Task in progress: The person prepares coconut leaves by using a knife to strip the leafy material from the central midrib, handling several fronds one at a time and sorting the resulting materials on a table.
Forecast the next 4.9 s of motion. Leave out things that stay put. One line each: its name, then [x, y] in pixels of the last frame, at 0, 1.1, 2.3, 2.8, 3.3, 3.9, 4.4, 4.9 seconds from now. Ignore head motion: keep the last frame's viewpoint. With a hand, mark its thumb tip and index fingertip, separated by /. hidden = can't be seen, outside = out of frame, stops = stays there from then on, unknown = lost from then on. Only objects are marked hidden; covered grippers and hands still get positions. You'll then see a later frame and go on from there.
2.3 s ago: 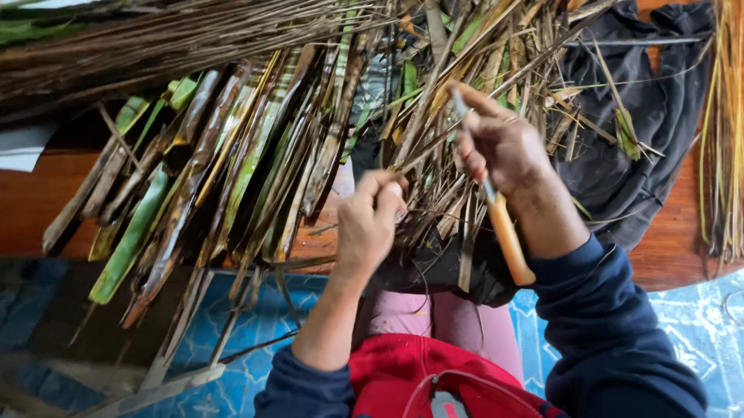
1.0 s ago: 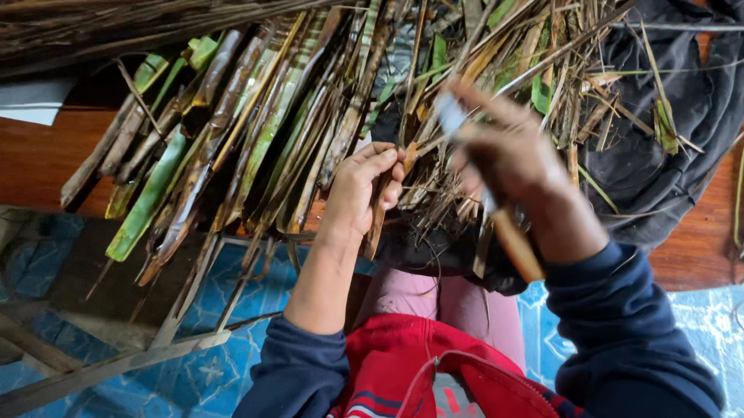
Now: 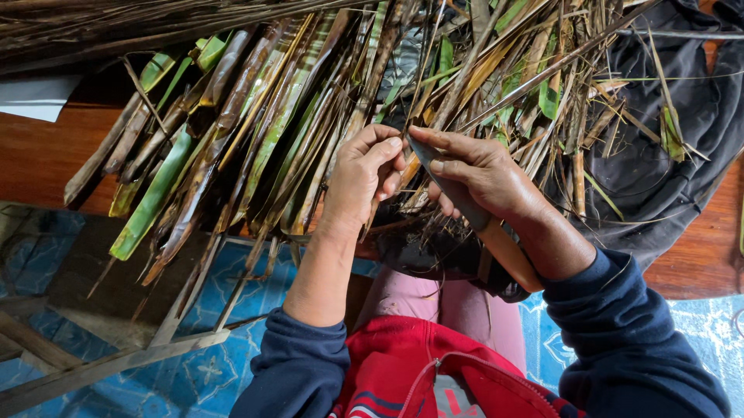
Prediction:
knife with wooden handle: [479, 221] [485, 220] [493, 201] [508, 190] [479, 202] [465, 224] stops
coconut leaflet with thin midrib: [511, 95] [548, 74] [547, 70] [519, 87] [544, 75] [534, 81] [546, 74] [548, 73]
left hand: [398, 141]/[402, 139] [403, 139]/[412, 139] [410, 167]/[418, 171] [374, 179]/[388, 166] [418, 173]/[418, 156] [406, 179]/[402, 165] [407, 177]/[407, 165] [408, 177]/[408, 165]
right hand: [433, 169]/[415, 132] [435, 163]/[419, 127] [467, 125]/[445, 112] [493, 114]/[465, 90] [446, 137]/[434, 126] [423, 165]/[400, 142] [419, 168]/[399, 156] [420, 167]/[399, 159]

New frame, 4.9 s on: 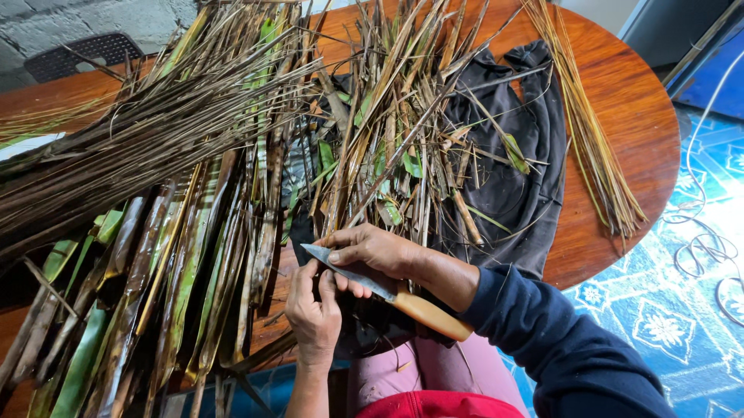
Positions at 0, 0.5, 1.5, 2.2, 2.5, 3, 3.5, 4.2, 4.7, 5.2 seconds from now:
knife with wooden handle: [389, 296] [387, 296] [391, 298] [390, 296] [390, 297] [390, 296] [393, 293] [395, 292] [406, 265] [406, 265]
coconut leaflet with thin midrib: [399, 154] [406, 145] [401, 152] [400, 154] [401, 153] [400, 153] [390, 163] [385, 171] [355, 203] [349, 191]
left hand: [324, 273]/[321, 262] [323, 273]/[318, 262] [326, 273]/[323, 263] [326, 273]/[323, 262] [326, 273]/[323, 262] [326, 273]/[324, 262] [329, 270]/[324, 258] [317, 277]/[316, 262] [330, 311]/[324, 295] [327, 302]/[335, 299]
right hand: [330, 261]/[312, 260] [331, 262]/[310, 256] [332, 261]/[315, 262] [333, 261]/[315, 259] [332, 261]/[315, 260] [333, 261]/[316, 260] [333, 253]/[320, 252] [337, 255]/[317, 241] [358, 213]/[335, 192] [359, 211]/[350, 212]

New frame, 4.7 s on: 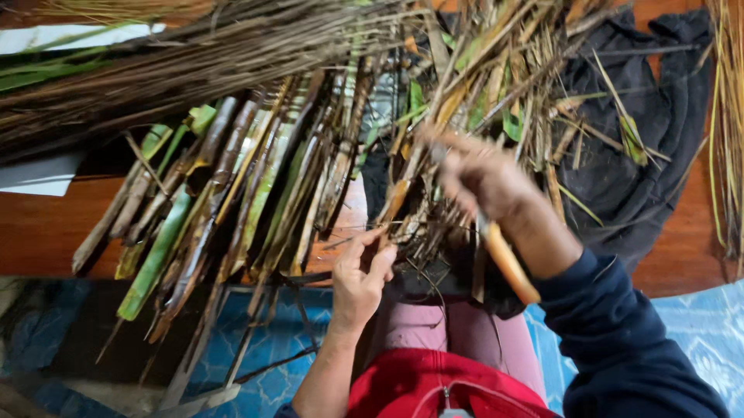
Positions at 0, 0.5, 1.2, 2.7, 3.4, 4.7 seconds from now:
knife with wooden handle: [484, 223] [480, 224] [464, 247] [487, 217] [560, 147] [468, 233]
coconut leaflet with thin midrib: [448, 145] [441, 132] [434, 148] [436, 171] [469, 168] [450, 157]
left hand: [393, 248]/[390, 231] [391, 239]/[399, 238] [395, 209]/[401, 202] [372, 265]/[380, 265] [262, 309]/[273, 304] [397, 222]/[400, 218]
right hand: [449, 156]/[427, 130] [446, 156]/[434, 156] [418, 192]/[398, 173] [455, 146]/[439, 129] [569, 87]/[568, 80] [432, 165]/[418, 147]

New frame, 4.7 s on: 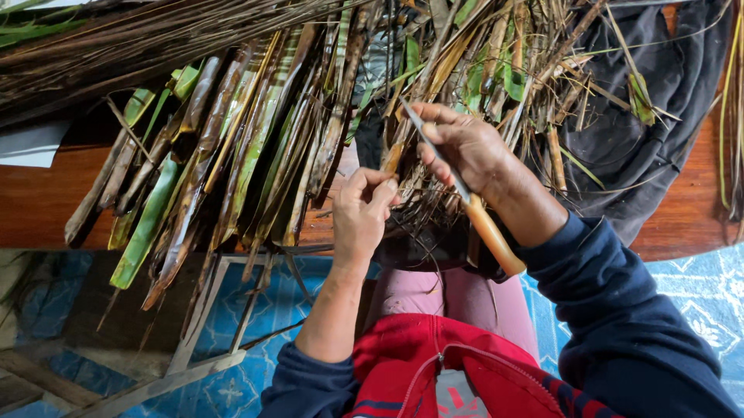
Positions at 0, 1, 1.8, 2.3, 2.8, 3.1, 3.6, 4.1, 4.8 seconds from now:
knife with wooden handle: [466, 196] [471, 187] [470, 186] [522, 121] [451, 222] [474, 186] [469, 191] [455, 216] [453, 217]
coconut leaflet with thin midrib: [448, 116] [444, 105] [445, 126] [449, 114] [422, 106] [438, 118] [409, 118] [424, 111] [410, 118]
left hand: [393, 185]/[396, 182] [400, 160]/[410, 156] [394, 198]/[404, 198] [306, 258]/[316, 256] [375, 176]/[379, 173] [378, 196]/[382, 193] [317, 207]/[325, 199] [383, 190]/[393, 187] [357, 186]/[366, 183]
right hand: [429, 125]/[414, 106] [442, 115]/[425, 89] [446, 110]/[424, 93] [519, 47]/[510, 27] [400, 169]/[378, 146] [444, 112]/[432, 89] [431, 119]/[405, 102] [410, 158]/[384, 149] [403, 161]/[379, 134]

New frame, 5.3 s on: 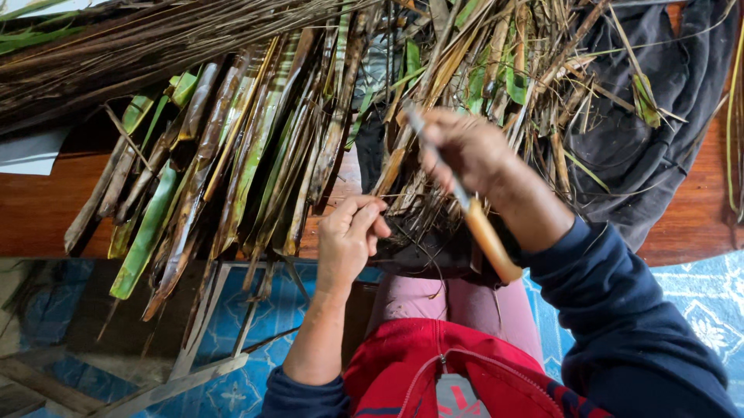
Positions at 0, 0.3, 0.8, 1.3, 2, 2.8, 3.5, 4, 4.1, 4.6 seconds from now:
knife with wooden handle: [464, 202] [452, 225] [460, 196] [459, 199] [452, 219] [490, 154] [464, 216] [467, 215] [459, 228] [486, 164]
coconut leaflet with thin midrib: [421, 130] [412, 128] [393, 123] [372, 131] [388, 156] [356, 128] [398, 154] [387, 160] [379, 162] [393, 174]
left hand: [373, 206]/[385, 208] [369, 203]/[383, 200] [317, 192]/[318, 182] [302, 166]/[291, 170] [380, 160]/[372, 165] [336, 166]/[325, 177] [395, 171]/[400, 181] [383, 186]/[390, 191] [379, 177]/[387, 182] [381, 214]/[388, 222]
right hand: [431, 129]/[409, 118] [405, 166]/[376, 147] [433, 121]/[412, 102] [433, 125]/[411, 117] [409, 155]/[387, 121] [479, 87]/[482, 48] [421, 153]/[399, 134] [423, 155]/[386, 132] [409, 172]/[371, 147] [462, 90]/[445, 72]

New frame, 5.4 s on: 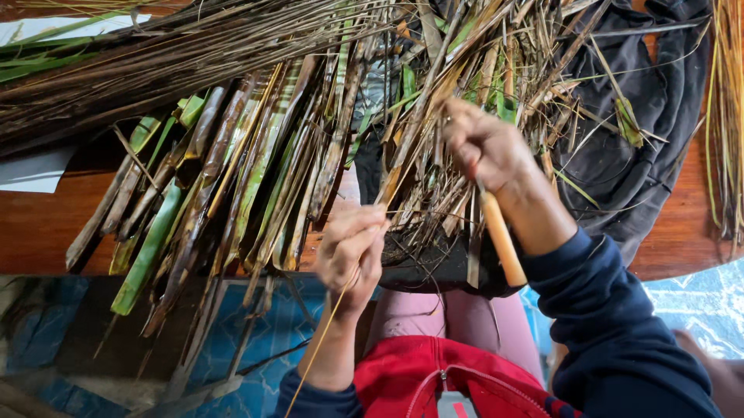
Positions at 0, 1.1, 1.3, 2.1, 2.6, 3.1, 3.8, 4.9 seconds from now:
knife with wooden handle: [482, 189] [478, 189] [493, 178] [485, 175] [448, 238] [445, 240] [444, 245] [469, 182]
coconut leaflet with thin midrib: [393, 197] [379, 186] [337, 189] [367, 206] [379, 190] [380, 199] [382, 201] [374, 191]
left hand: [387, 221]/[381, 229] [359, 211]/[352, 225] [306, 217]/[297, 232] [347, 235]/[338, 249] [378, 193]/[365, 206] [378, 200]/[367, 211] [379, 202]/[366, 216] [350, 229]/[343, 243]
right hand: [463, 118]/[445, 96] [456, 122]/[439, 109] [475, 105]/[454, 86] [468, 110]/[452, 95] [401, 189]/[378, 173] [397, 186]/[378, 182] [399, 193]/[377, 185] [455, 107]/[434, 95]

